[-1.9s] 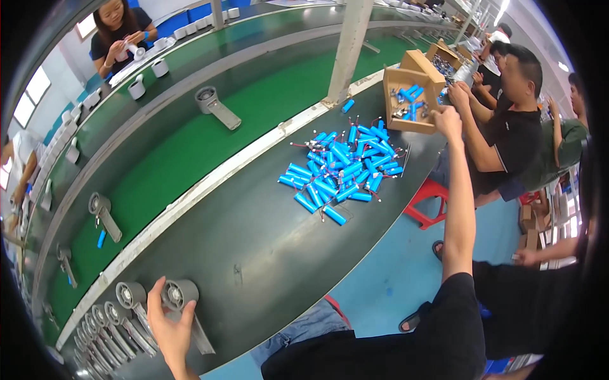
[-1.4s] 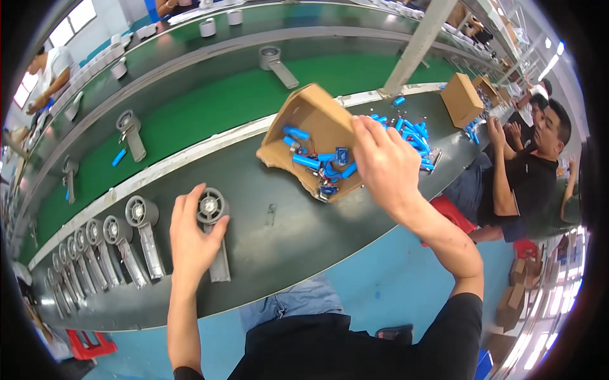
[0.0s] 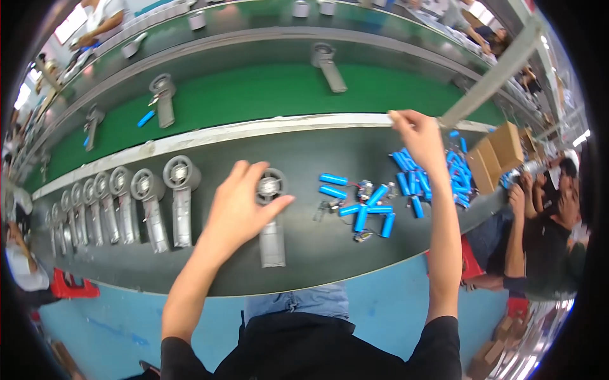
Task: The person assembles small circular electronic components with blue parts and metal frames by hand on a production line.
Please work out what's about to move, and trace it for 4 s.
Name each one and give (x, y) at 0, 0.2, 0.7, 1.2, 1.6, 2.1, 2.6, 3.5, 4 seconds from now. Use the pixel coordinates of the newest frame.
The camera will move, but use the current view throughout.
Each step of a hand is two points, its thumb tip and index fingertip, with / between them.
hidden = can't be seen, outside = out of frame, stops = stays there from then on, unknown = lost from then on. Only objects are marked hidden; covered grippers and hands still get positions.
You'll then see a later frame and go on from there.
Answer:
gray fan housing: (271, 209) (287, 199) (280, 206) (284, 207) stops
gray fan housing: (327, 64) (327, 64) (355, 116) (364, 144) stops
blue battery with wired circuit board: (333, 192) (333, 192) (333, 192) (337, 191) (332, 192) (231, 208) (240, 215) (256, 226) (256, 244)
left hand: (286, 200)/(266, 165) (301, 190)/(279, 158) (293, 195)/(269, 167) (298, 190)/(272, 164) (321, 198)/(319, 175) (252, 201)/(257, 187) (268, 215)/(270, 209) (267, 226)/(269, 205) (265, 239)/(267, 213)
right hand: (398, 115)/(401, 116) (337, 82)/(351, 84) (376, 145)/(375, 148) (354, 207)/(353, 199) (340, 189)/(340, 178) (288, 227)/(282, 215) (282, 217)/(279, 205) (281, 218)/(281, 211) (281, 221)/(278, 212)

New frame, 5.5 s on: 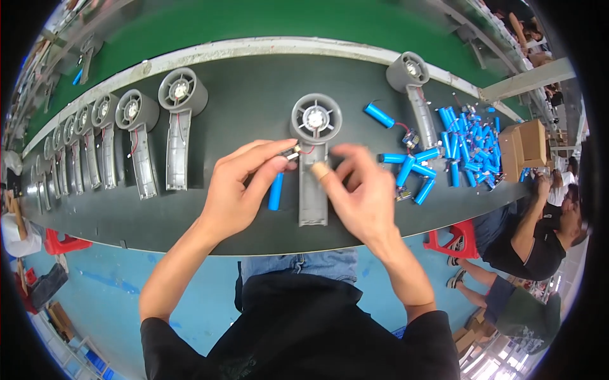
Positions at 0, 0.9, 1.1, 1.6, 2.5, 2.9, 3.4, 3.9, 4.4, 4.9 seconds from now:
gray fan housing: (414, 90) (414, 90) (416, 87) (332, 91) (298, 138) (298, 138) (303, 136) (306, 136) (304, 138) (308, 135)
blue battery with wired circuit board: (276, 190) (188, 4) (188, 4) (188, 4) (188, 4) hidden hidden hidden hidden hidden
blue battery with wired circuit board: (379, 115) (379, 115) (379, 115) (383, 118) (235, 167) (268, 155) (270, 161) (271, 167) (273, 173) hidden
left hand: (284, 161)/(295, 143) outside (417, 81)/(406, 45) (336, 78)/(339, 32) (228, 137)/(234, 105) (279, 155)/(281, 130) (281, 149)/(289, 125) (281, 153)/(293, 133) stops
right hand: (322, 166)/(333, 156) (409, 41)/(413, 44) (428, 120)/(430, 113) (408, 145)/(420, 127) (303, 163)/(295, 146) (300, 153)/(294, 141) (303, 146)/(297, 138) (305, 148)/(304, 140) stops

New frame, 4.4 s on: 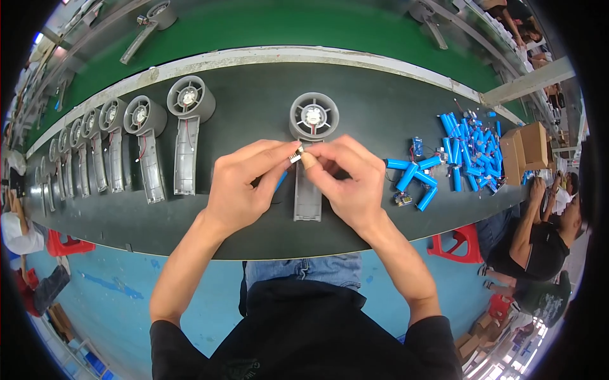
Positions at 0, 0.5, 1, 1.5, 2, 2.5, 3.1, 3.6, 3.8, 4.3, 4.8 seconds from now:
gray fan housing: (311, 146) (316, 144) (315, 145) (314, 147) (314, 148) (314, 143) outside stops
gray fan housing: (428, 21) (428, 21) (428, 21) (428, 21) (428, 21) (428, 21) (428, 21) (354, 15) (346, 113) (332, 149) (332, 149)
blue battery with wired circuit board: (281, 180) hidden hidden hidden (284, 182) (277, 189) (193, 16) stops
blue battery with wired circuit board: (406, 177) (406, 177) (406, 177) (406, 177) (406, 177) (406, 177) (406, 177) (406, 177) (406, 177) (433, 149) (323, 160)
left hand: (284, 165)/(298, 145) (284, 163)/(298, 141) (285, 162)/(300, 144) (284, 161)/(297, 142) (286, 162)/(300, 144) (282, 143)/(293, 123) (207, 14)/(215, 7) (343, 15)/outside (351, 105)/(327, 55) (339, 128)/(330, 84) (324, 142)/(325, 107)
right hand: (309, 159)/(310, 150) (311, 158)/(313, 149) (312, 158)/(314, 151) (312, 158)/(314, 152) (314, 158)/(316, 152) (318, 166)/(327, 154) outside/(305, 9) (363, 54)/(358, 54) (407, 123)/(401, 117) (450, 165)/(456, 153) (369, 162)/(368, 135)

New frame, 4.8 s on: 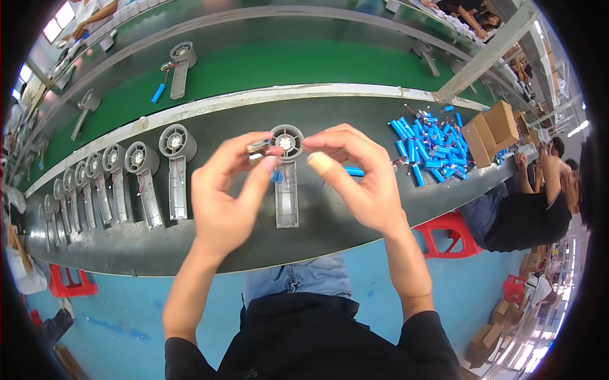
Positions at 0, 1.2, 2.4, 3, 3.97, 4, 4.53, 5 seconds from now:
gray fan housing: (286, 168) (279, 168) (284, 167) (280, 166) (274, 165) (274, 165) (277, 170) (262, 87)
left hand: (273, 162)/(270, 136) (259, 179)/(266, 173) (266, 187)/(275, 161) (265, 190)/(274, 166) (265, 190)/(279, 167) (265, 190)/(279, 167) (268, 192)/(281, 169) (235, 96)/(241, 89)
right hand: (312, 172)/(308, 151) (280, 179)/(275, 169) (283, 180)/(280, 173) (284, 179)/(286, 175) (287, 182)/(288, 177) (287, 183)/(288, 177) (286, 182)/(289, 176) (263, 103)/(267, 116)

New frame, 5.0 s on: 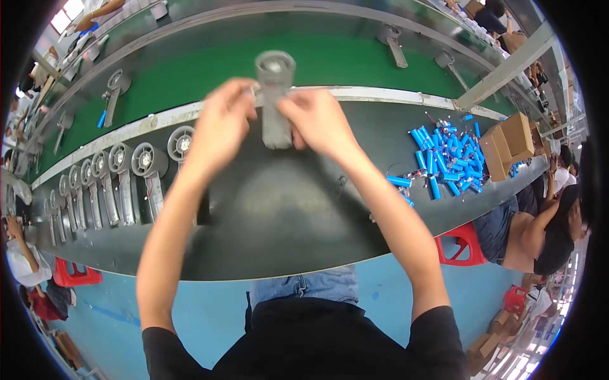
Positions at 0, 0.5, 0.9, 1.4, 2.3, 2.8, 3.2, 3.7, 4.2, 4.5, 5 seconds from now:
gray fan housing: (276, 93) (127, 82) stops
gray fan housing: (393, 43) (382, 30) (340, 48) (304, 181) (298, 174) (298, 174) (298, 174) (302, 177) stops
blue battery with wired circuit board: (399, 181) (399, 181) (399, 181) (394, 183) (263, 205) hidden hidden hidden (279, 202) (284, 198) (284, 202)
left hand: (246, 98)/(253, 90) (212, 61)/(207, 54) (282, 54)/(255, 32) (312, 172)/(297, 130) (245, 171)/(264, 150) (292, 191)/(283, 192) (286, 192)/(281, 189) (279, 190)/(281, 184) (278, 189)/(288, 170) (282, 190)/(291, 167) (280, 197)/(290, 177)
right hand: (276, 106)/(280, 120) (365, 36)/(379, 41) (348, 77)/(346, 77) (418, 182)/(419, 172) (320, 195)/(313, 171) (297, 195)/(295, 184) (298, 193)/(291, 180) (298, 190)/(293, 183) (300, 184)/(296, 177) stops

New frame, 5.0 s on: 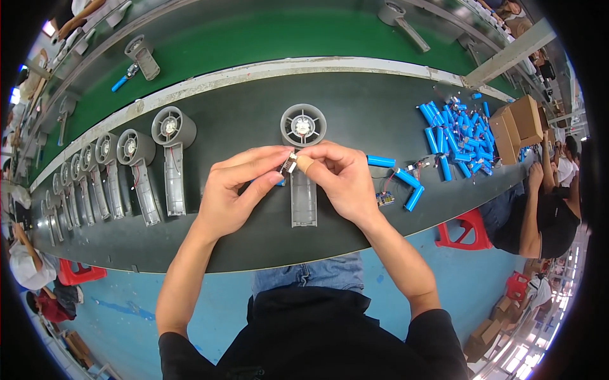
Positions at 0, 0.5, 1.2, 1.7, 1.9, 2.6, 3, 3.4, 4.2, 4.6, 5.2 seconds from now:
gray fan housing: (304, 155) (301, 155) (299, 157) (244, 5) (228, 12) stops
gray fan housing: (400, 22) (400, 22) (400, 22) (400, 22) (400, 22) (326, 139) (310, 150) (310, 131) stops
blue battery with wired circuit board: (281, 181) (274, 187) (264, 190) (216, 19) (194, 40) stops
blue battery with wired circuit board: (381, 161) (381, 161) (381, 161) (381, 161) (381, 161) (381, 161) (381, 161) (387, 161) (274, 158) (301, 165) (293, 165)
blue battery with wired circuit board: (408, 179) (408, 179) (408, 179) (408, 179) (408, 179) (408, 179) (408, 179) hidden hidden (352, 192) (334, 211)
left hand: (277, 177)/(288, 153) (273, 177)/(286, 158) (269, 166)/(284, 152) (212, 14)/(218, 21) (204, 20)/(203, 25) (309, 117)/(301, 86) (296, 130)/(296, 101) (354, 147)/(365, 111) (235, 101)/(250, 81) (305, 126)/(310, 108) (261, 101)/(281, 89)
right hand: (300, 162)/(295, 158) (297, 167)/(301, 160) (307, 180)/(317, 170) (245, 24)/(251, 28) (311, 2)/(325, 9) (413, 138)/(411, 128) (415, 165)/(420, 152) (417, 151)/(426, 131) (290, 194)/(295, 176) (327, 178)/(336, 173) (323, 177)/(321, 146)

